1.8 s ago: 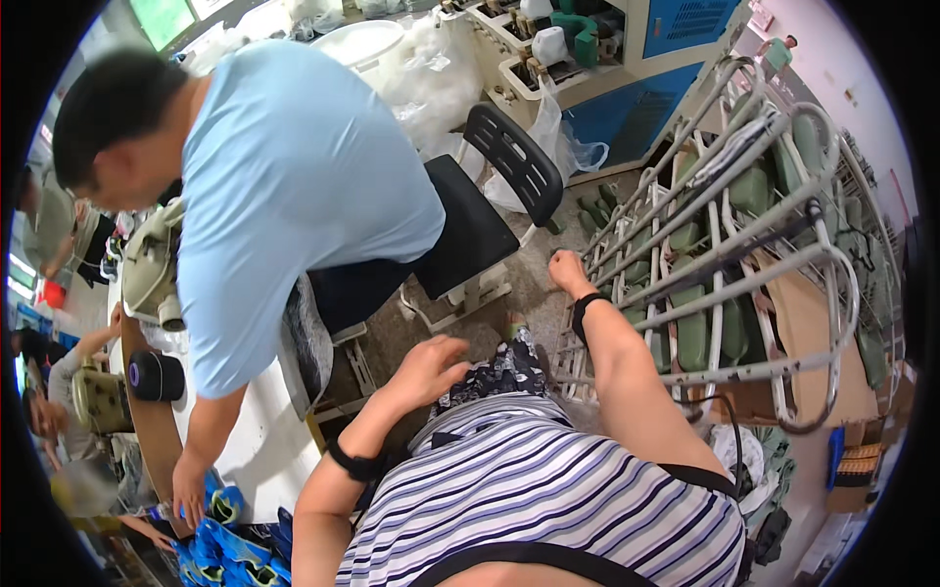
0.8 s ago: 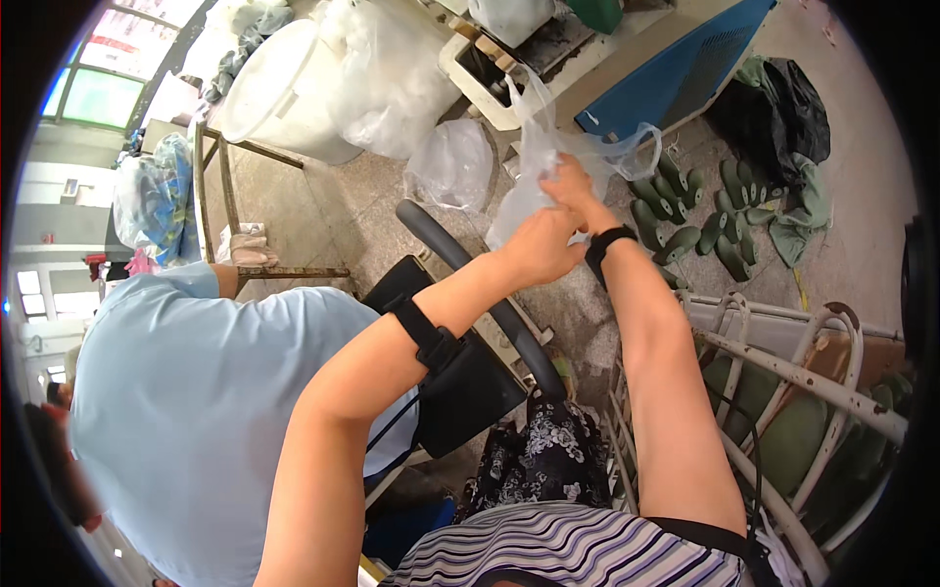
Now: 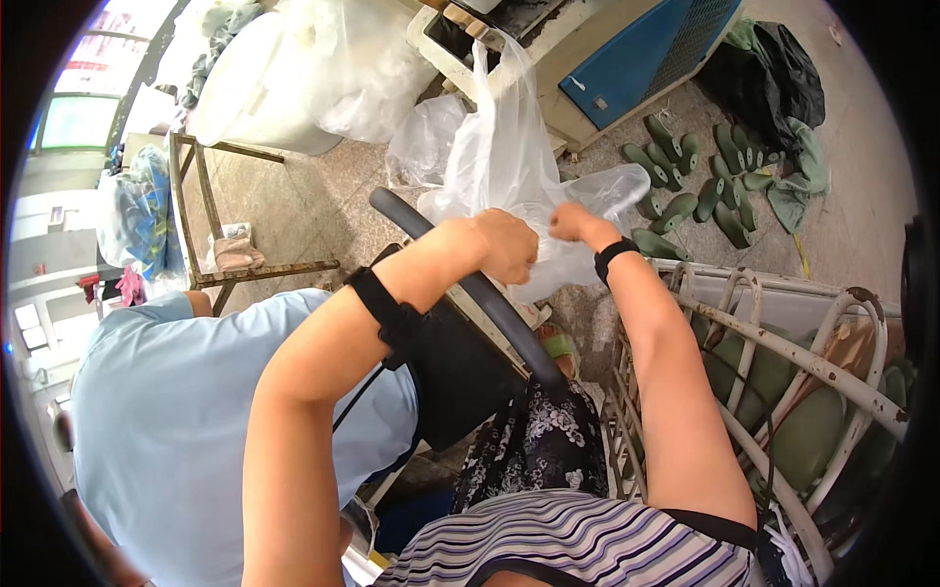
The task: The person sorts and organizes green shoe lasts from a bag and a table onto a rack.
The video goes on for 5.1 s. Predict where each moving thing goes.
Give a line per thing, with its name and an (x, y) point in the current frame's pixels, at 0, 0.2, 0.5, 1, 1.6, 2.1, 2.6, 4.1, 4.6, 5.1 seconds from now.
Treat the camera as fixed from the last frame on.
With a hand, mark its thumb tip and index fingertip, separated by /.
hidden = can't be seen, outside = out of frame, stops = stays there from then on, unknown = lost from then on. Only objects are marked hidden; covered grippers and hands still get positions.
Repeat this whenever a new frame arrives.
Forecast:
clear plastic bag: (514, 183) (515, 182) (529, 180) (523, 104) (597, 468) outside outside outside outside outside
left hand: (522, 279)/(518, 267) (537, 309)/(531, 291) (522, 305)/(510, 297) (548, 366)/(548, 351) (441, 585)/(436, 566) outside outside outside outside outside
right hand: (554, 234)/(557, 223) (538, 250)/(538, 214) (561, 278)/(564, 273) (589, 147)/(597, 165) outside/(584, 576) outside outside outside outside outside

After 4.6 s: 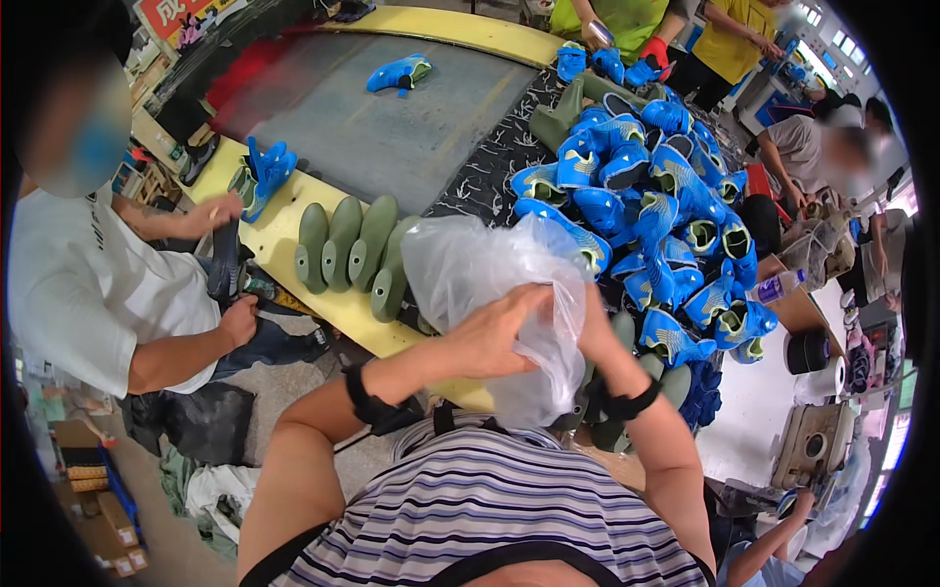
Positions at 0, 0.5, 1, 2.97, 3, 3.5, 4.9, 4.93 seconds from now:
clear plastic bag: (496, 293) (504, 275) (527, 320) (571, 271) (570, 276) (665, 296) stops
blue shoes with green lining: hidden hidden hidden (590, 301) (609, 289) (621, 224) (690, 329) (689, 334)
pair of blue shoes: hidden hidden (734, 305) (734, 305) (734, 305) hidden (725, 289) (726, 286)
left hand: (526, 353)/(546, 323) (321, 233)/(325, 217) (467, 353)/(487, 335) (437, 266)/(415, 207) (432, 277)/(409, 257) (589, 288)/outside (676, 207)/(576, 59) (672, 199)/(582, 60)
right hand: (545, 302)/(542, 281) (662, 321)/(658, 313) (558, 339)/(555, 293) (597, 299)/(585, 246) (616, 281)/(610, 230) (641, 302)/(629, 267) (705, 284)/(715, 302) (707, 286)/(717, 303)

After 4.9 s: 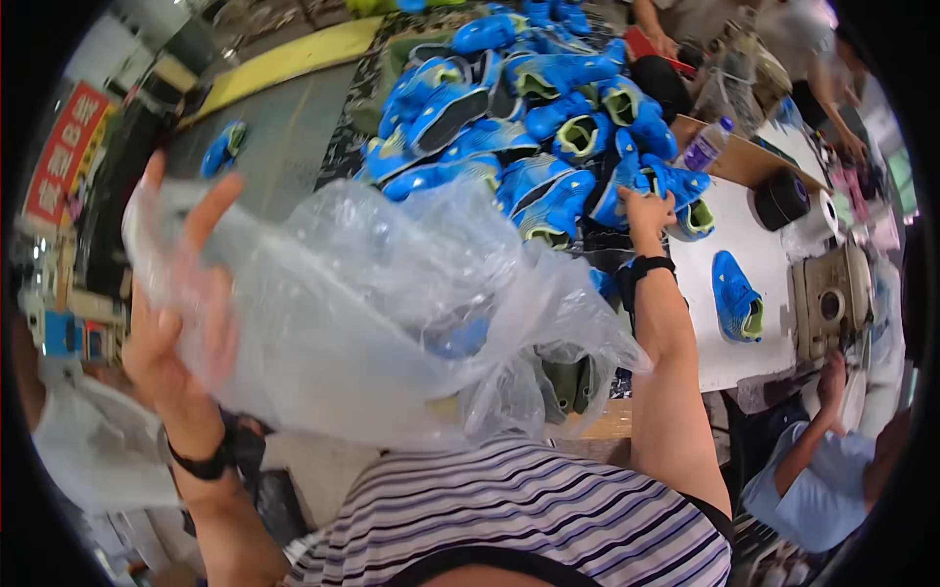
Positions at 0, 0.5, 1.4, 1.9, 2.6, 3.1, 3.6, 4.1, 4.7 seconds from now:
clear plastic bag: (385, 316) (277, 386) (248, 380) (294, 366) (361, 343) (355, 366) (209, 453) (121, 548) (179, 502)
pair of blue shoes: (640, 179) (772, 268) (418, 285) (394, 305) (448, 365) hidden hidden hidden hidden
pair of blue shoes: (543, 198) (543, 198) (543, 198) (543, 198) (543, 198) (531, 187) (638, 317) (382, 282) (343, 295)
left hand: (163, 307)/(157, 166) (95, 256)/(84, 73) (38, 342)/(45, 276) unknown
right hand: (621, 188)/(645, 199) (760, 291)/(722, 212) (496, 350)/(493, 344) (417, 323)/(406, 287) (549, 270)/(521, 206) (542, 219)/(528, 188) (610, 306)/(581, 272) (407, 171)/(384, 134) (398, 290)/(397, 259)

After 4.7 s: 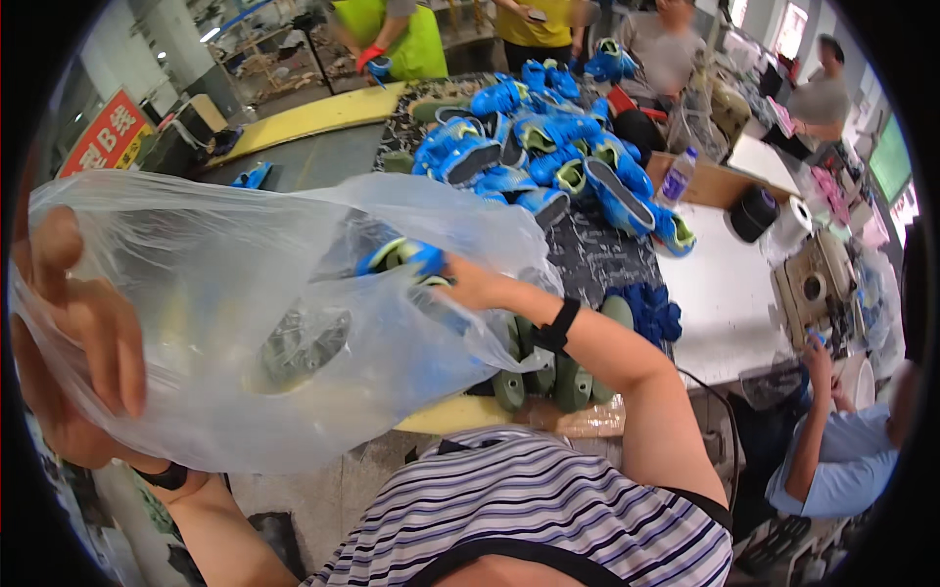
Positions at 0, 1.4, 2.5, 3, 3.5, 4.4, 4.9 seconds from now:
clear plastic bag: (286, 316) (502, 248) (285, 286) (365, 230) (380, 214) (375, 210) (330, 293)
pair of blue shoes: (640, 210) (659, 239) (346, 294) hidden hidden hidden hidden
pair of blue shoes: hidden hidden (446, 150) (446, 150) (441, 155) (430, 168) (521, 67)
left hand: (32, 356)/(66, 218) (384, 84)/(321, 73) (103, 315)/(76, 214) (200, 233)/(171, 207) (261, 209)/(235, 193) (274, 202)/(247, 191) (237, 158)/(232, 119)
right hand: (435, 294)/(434, 272) (654, 253)/(660, 249) (406, 373)/(377, 344) (488, 171)/(446, 139) (474, 183)/(446, 154) (440, 190)/(442, 171) (573, 57)/(574, 31)

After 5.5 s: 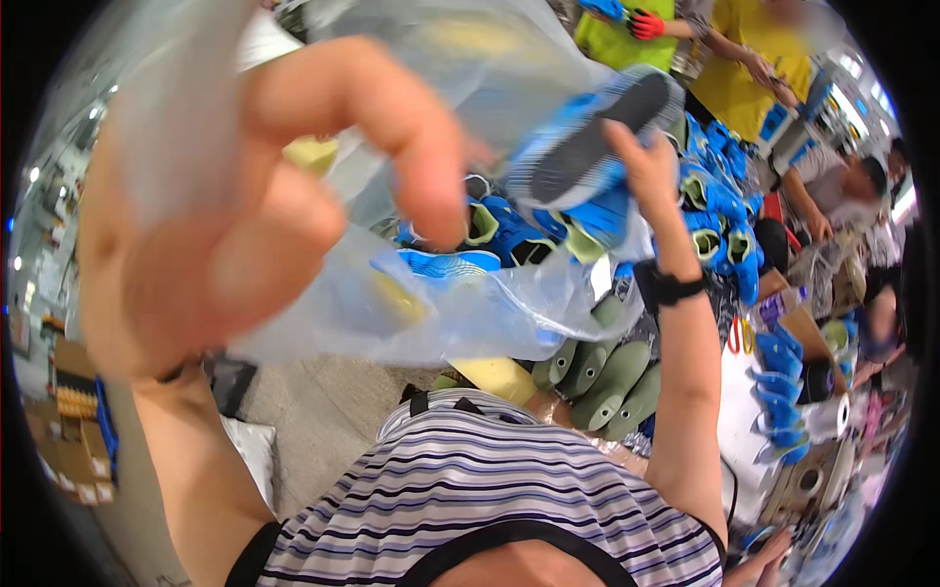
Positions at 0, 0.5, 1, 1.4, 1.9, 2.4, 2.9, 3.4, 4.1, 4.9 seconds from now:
clear plastic bag: (441, 220) (419, 206) (485, 212) (514, 204) (542, 198) (547, 199) (502, 175) (425, 222) (458, 250) (488, 215)
pair of blue shoes: (595, 161) (493, 231) hidden hidden hidden hidden hidden hidden hidden hidden
pair of blue shoes: hidden (643, 206) (643, 206) (637, 191) (635, 197) (723, 198) (536, 238) (526, 259) hidden hidden
pair of blue shoes: (530, 138) (530, 138) (530, 138) (530, 138) (530, 138) (530, 138) (530, 138) (530, 138) (530, 138) (554, 151)
left hand: (341, 119)/(354, 16) (80, 193)/(82, 186) (210, 53)/(188, 22) (330, 35)/outside (345, 66)/(294, 22) (380, 32)/outside (347, 31)/outside (141, 177)/(152, 139) (197, 154)/(196, 134) (266, 96)/(274, 73)
right hand: (607, 124)/(610, 126) (592, 286)/(579, 240) (627, 250)/(639, 197) (633, 250)/(637, 195) (625, 244)/(639, 204) (705, 227)/(732, 208) (551, 281)/(547, 214) (611, 324)/(575, 295) (594, 207)/(592, 183) (571, 169)/(575, 163)

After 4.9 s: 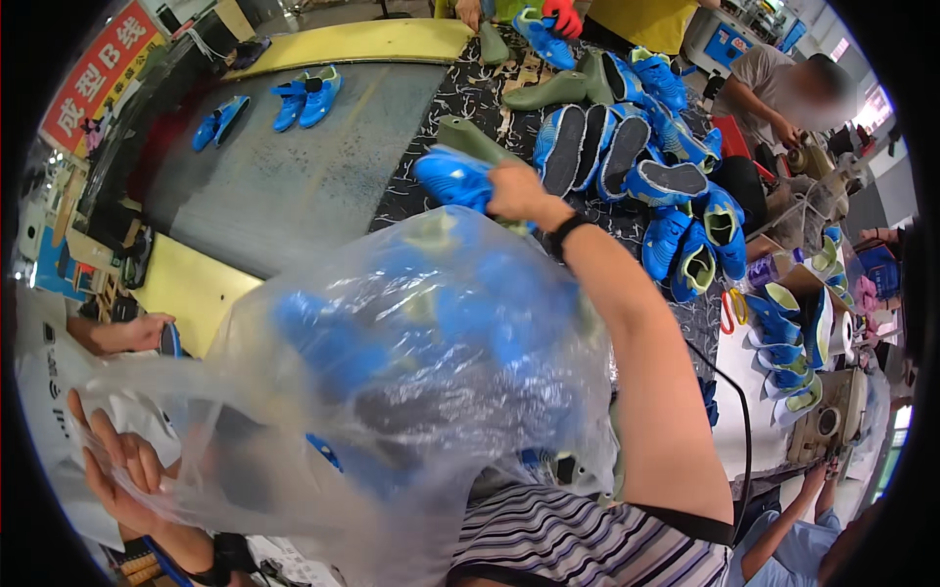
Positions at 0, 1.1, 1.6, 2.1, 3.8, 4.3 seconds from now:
clear plastic bag: (404, 382) (420, 514) (442, 361) (524, 448) (548, 401) (568, 386)
pair of blue shoes: (463, 183) (554, 492) (549, 419) (612, 466) hidden hidden
blue shoe with green lining: (693, 264) (693, 264) (693, 264) (693, 264) (688, 269) (673, 292)
right hand: (493, 200)/(495, 185) (542, 516)/(523, 489) (559, 456)/(582, 412) (613, 392)/(604, 404) (687, 269)/(707, 258) (685, 294)/(683, 272)

